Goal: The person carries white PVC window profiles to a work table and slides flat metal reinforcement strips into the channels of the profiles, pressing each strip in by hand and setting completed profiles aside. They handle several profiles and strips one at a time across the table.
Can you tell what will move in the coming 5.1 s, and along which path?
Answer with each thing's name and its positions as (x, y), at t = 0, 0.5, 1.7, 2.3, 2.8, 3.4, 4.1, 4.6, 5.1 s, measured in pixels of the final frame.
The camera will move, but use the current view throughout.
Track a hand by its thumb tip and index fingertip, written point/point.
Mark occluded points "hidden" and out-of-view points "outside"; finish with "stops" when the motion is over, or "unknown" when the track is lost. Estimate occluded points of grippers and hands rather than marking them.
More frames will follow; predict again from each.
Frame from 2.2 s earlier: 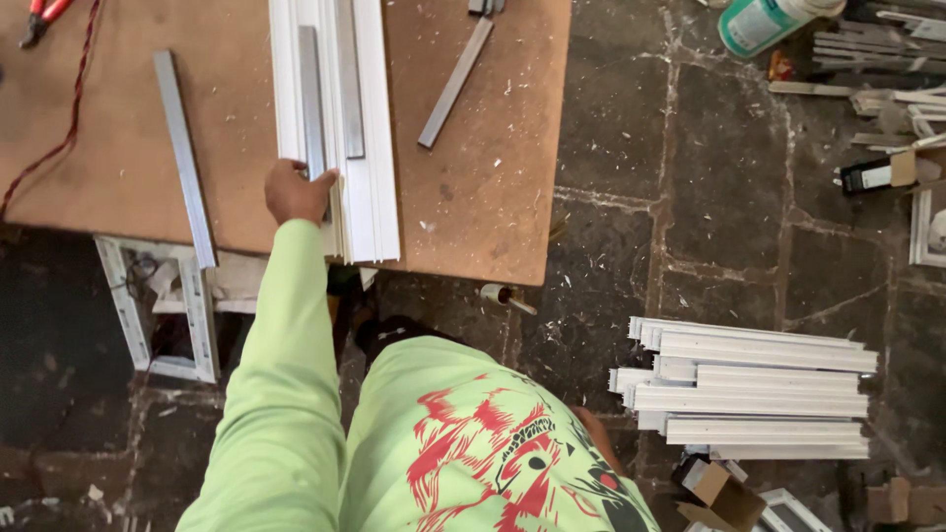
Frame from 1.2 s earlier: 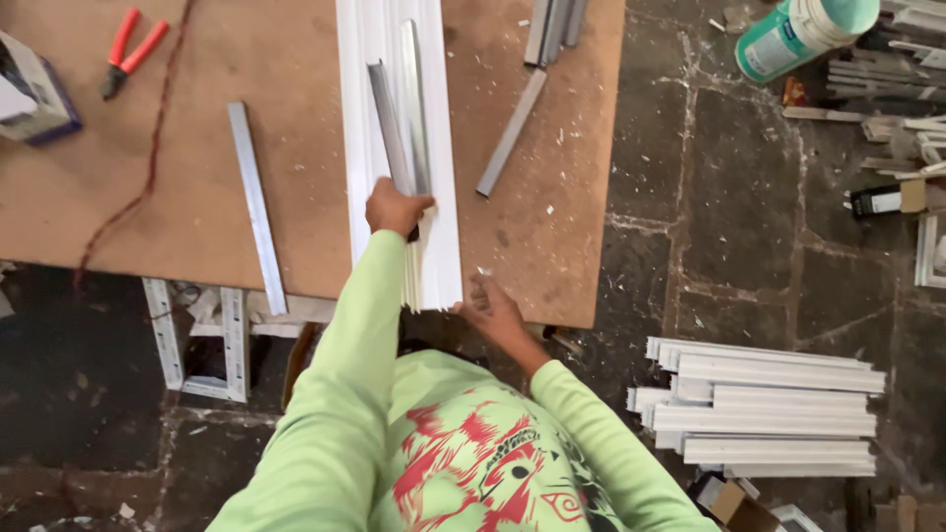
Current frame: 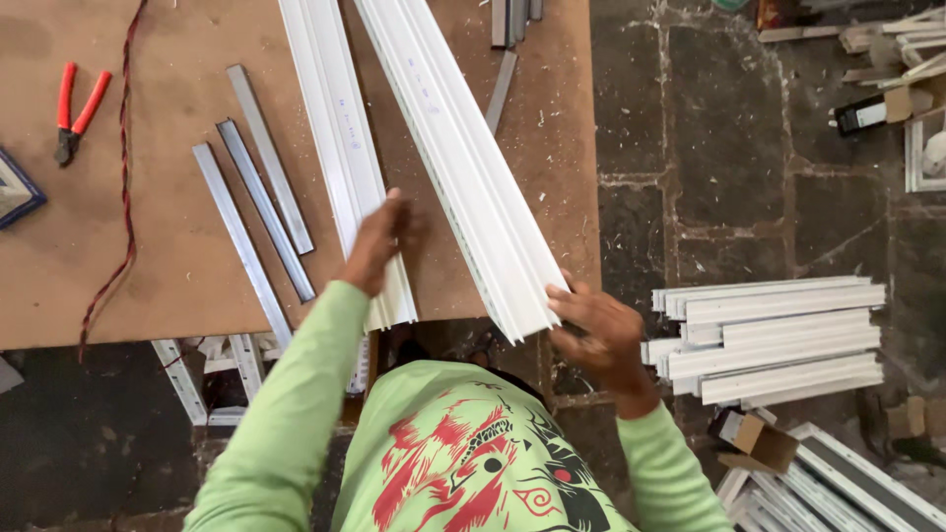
white PVC window profile: (455, 155) (562, 211) (447, 255) (409, 256) (416, 255) (433, 222) (430, 185) (418, 198) (410, 207)
left hand: (390, 193)/(409, 201) (485, 170)/(507, 158) (491, 306)/(490, 272) (489, 300)/(486, 270) (474, 289)/(477, 273) (471, 267)/(480, 238) (483, 251)/(482, 209) (481, 271)/(486, 224) (475, 274)/(492, 232)
right hand: (553, 327)/(557, 304) (766, 386)/(776, 359) (688, 268)/(675, 267) (686, 264)/(675, 265) (694, 260)/(679, 261) (744, 272)/(712, 267) (641, 356)/(630, 360) (607, 364)/(602, 367) (607, 378)/(599, 380)

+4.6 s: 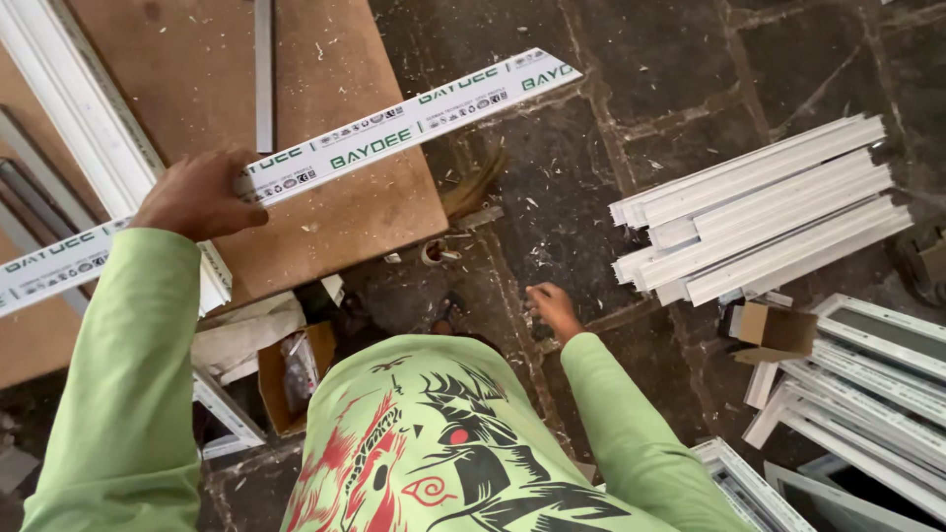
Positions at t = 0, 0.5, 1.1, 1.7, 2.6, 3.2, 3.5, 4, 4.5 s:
white PVC window profile: (273, 177) (271, 189) (326, 189) (280, 137) (273, 174) (285, 193) stops
grey metal reinforcement strip: (41, 170) (41, 170) (41, 170) (41, 170) (15, 198) (7, 201) (110, 163) (385, 245) (371, 368)
left hand: (261, 217)/(262, 167) (264, 223)/(264, 173) (260, 192)/(283, 182) (181, 220)/(151, 186) (129, 250)/(103, 265) (134, 262)/(143, 260) (211, 275)/(216, 263) (238, 282)/(195, 248) (254, 297)/(249, 258)
right hand: (526, 286)/(526, 291) (531, 300)/(529, 305) (618, 251)/(558, 259) (281, 279)/(268, 214) (272, 318)/(274, 295) (180, 310)/(198, 276) (225, 307)/(236, 284) (423, 315)/(429, 325) (440, 420)/(443, 437)

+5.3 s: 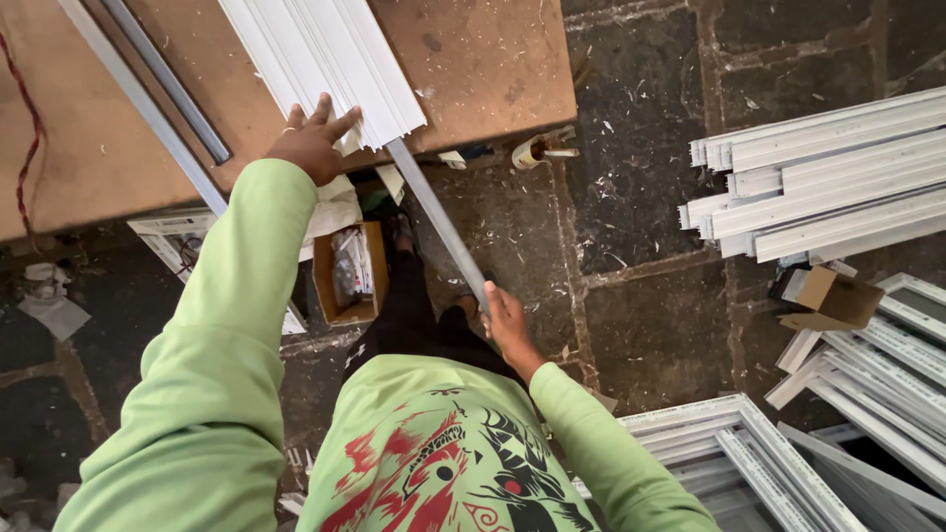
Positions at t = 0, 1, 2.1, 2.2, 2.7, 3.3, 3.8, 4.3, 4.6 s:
white PVC window profile: (365, 59) (365, 59) (365, 59) (365, 59) (365, 59) (365, 59) (395, 91) (422, 115) (418, 116)
white PVC window profile: (296, 62) (296, 62) (296, 62) (296, 62) (296, 62) (296, 62) (270, 47) (283, 103) (318, 86)
grey metal reinforcement strip: (440, 222) (439, 221) (451, 213) (460, 215) (431, 132) (364, 56) (436, 125) (488, 259) (469, 246)
grey metal reinforcement strip: (142, 100) (142, 100) (142, 100) (142, 100) (160, 120) (141, 118) stops
left hand: (343, 159)/(359, 109) (353, 158)/(362, 105) (365, 152)/(338, 109) (323, 161)/(280, 136) (231, 191)/(198, 191) (300, 168)/(281, 148) (364, 122)/(370, 92) (381, 149)/(400, 111) (369, 148)/(393, 108)
right hand: (490, 286)/(479, 305) (488, 287)/(478, 309) (479, 289)/(488, 292) (490, 294)/(499, 296) (465, 242)/(475, 240) (412, 184)/(423, 187) (502, 227)/(483, 248) (533, 335)/(521, 350) (508, 324)/(496, 340)

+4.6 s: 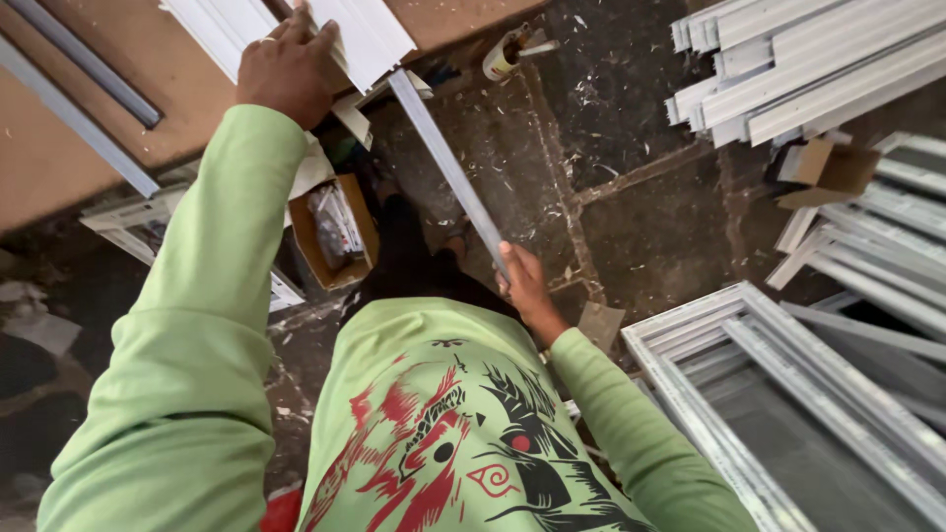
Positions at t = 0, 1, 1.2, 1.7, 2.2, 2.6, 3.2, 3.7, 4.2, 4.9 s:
white PVC window profile: (365, 33) (326, 8) (328, 9) outside outside outside outside outside outside outside
grey metal reinforcement strip: (451, 170) (425, 171) (432, 174) (444, 168) (422, 167) (410, 164) (427, 152) (433, 154) (419, 164) (431, 166)
left hand: (315, 73)/(332, 18) (303, 83)/(324, 21) (308, 87)/(324, 24) (305, 92)/(323, 26) (299, 91)/(317, 26) (300, 90)/(318, 26) (311, 94)/(325, 28) (341, 41)/(324, 4) (374, 9)/(351, 6) (372, 3)/outside
right hand: (508, 247)/(497, 266) (468, 253)/(465, 257) (467, 245)/(467, 237) (463, 228)/(466, 227) (463, 223)/(460, 235) (453, 227)/(452, 241) (477, 203)/(484, 214) (484, 205)/(491, 217) (476, 206)/(486, 218) (489, 198)/(494, 216)

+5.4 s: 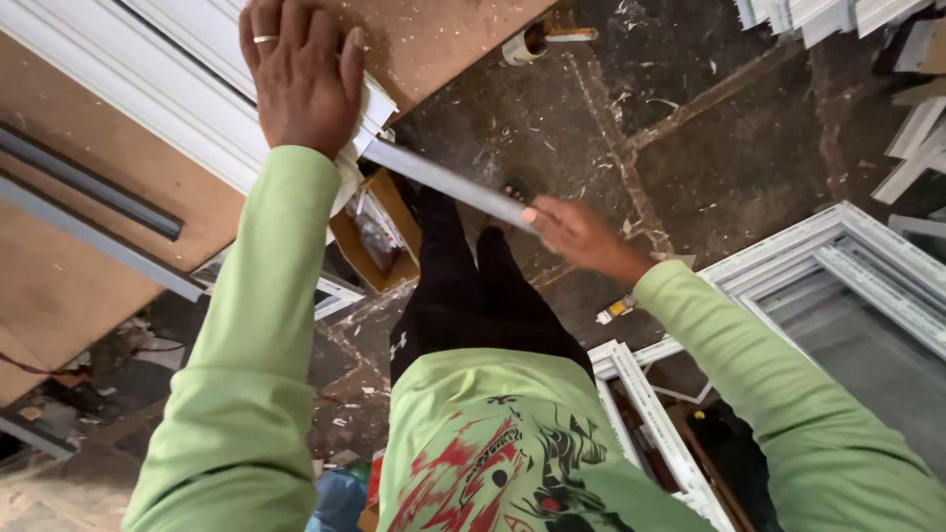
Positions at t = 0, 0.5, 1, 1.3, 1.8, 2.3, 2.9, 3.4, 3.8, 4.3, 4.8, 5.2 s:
white PVC window profile: (214, 33) (205, 17) (197, 18) (202, 19) outside (314, 32) stops
white PVC window profile: (126, 81) (126, 81) (126, 81) (126, 81) (126, 81) (126, 81) (126, 81) (230, 114) (227, 106) (229, 105) (234, 108) (238, 111)
grey metal reinforcement strip: (455, 186) (430, 211) (415, 177) (392, 165) (402, 139) hidden hidden hidden hidden hidden hidden hidden
grey metal reinforcement strip: (81, 180) (81, 180) (81, 180) (81, 180) (81, 180) (59, 160) (380, 146) (470, 234) (454, 238) (449, 235) (387, 199) (364, 181)
grey metal reinforcement strip: (86, 233) (86, 233) (86, 233) (86, 233) (86, 233) (86, 233) (86, 233) (86, 233) (86, 233) (86, 233) (86, 233) (60, 205)
left hand: (352, 42)/(333, 41) (350, 41)/(331, 33) (338, 42)/(318, 6) (342, 40)/(324, 16) (359, 20)/outside (162, 178)/(120, 197) (299, 176)/(286, 155) (275, 138)/(266, 140) (290, 104)/(194, 63) (324, 95)/(226, 52) (316, 101)/(232, 62) (181, 237)/(148, 257)
right hand: (522, 228)/(529, 241) (495, 247)/(503, 256) (461, 203)/(476, 213) (431, 130)/(425, 127) (469, 142)/(440, 145) (464, 114)/(436, 127) (423, 234)/(419, 192) (527, 284)/(547, 264) (510, 289)/(526, 271) (496, 283)/(513, 268) (437, 114)/(402, 128) (542, 141)/(509, 148)

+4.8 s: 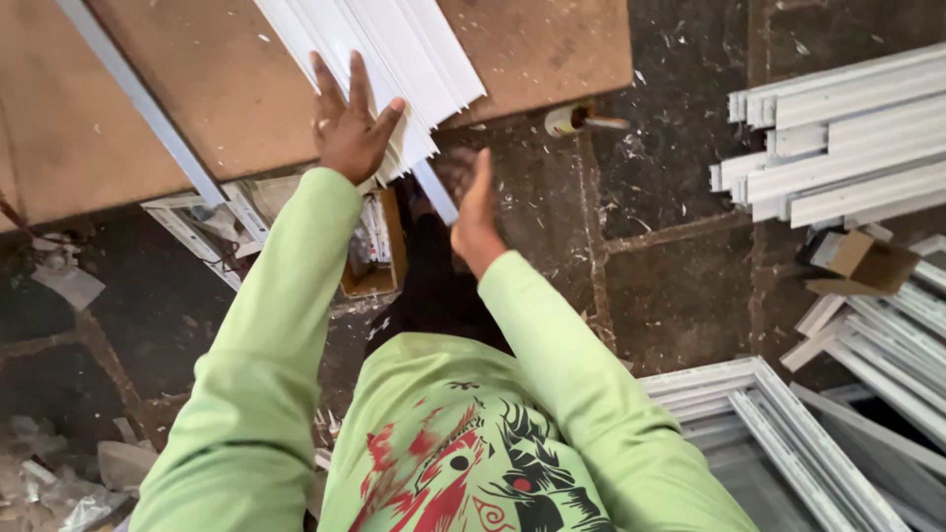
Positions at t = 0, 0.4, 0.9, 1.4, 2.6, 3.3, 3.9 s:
white PVC window profile: (343, 74) (345, 77) (345, 77) (345, 77) (365, 92) stops
grey metal reinforcement strip: (433, 189) (423, 167) (423, 167) (423, 167) (423, 167) hidden hidden
grey metal reinforcement strip: (137, 95) (139, 90) (310, 125) (625, 219) (492, 244) (461, 218) (438, 182)
left hand: (398, 100)/(347, 45) (218, 163)/(176, 168) (381, 219)/(371, 208) (492, 262)/(496, 239) (398, 81)/(351, 21) (400, 96)/(354, 33) (404, 99)/(357, 34)
right hand: (489, 147)/(452, 150) (558, 201)/(528, 200) (411, 211)/(405, 194) (573, 264)/(599, 253) (517, 283)/(533, 288) (487, 263)/(502, 276) (437, 186)/(454, 206)

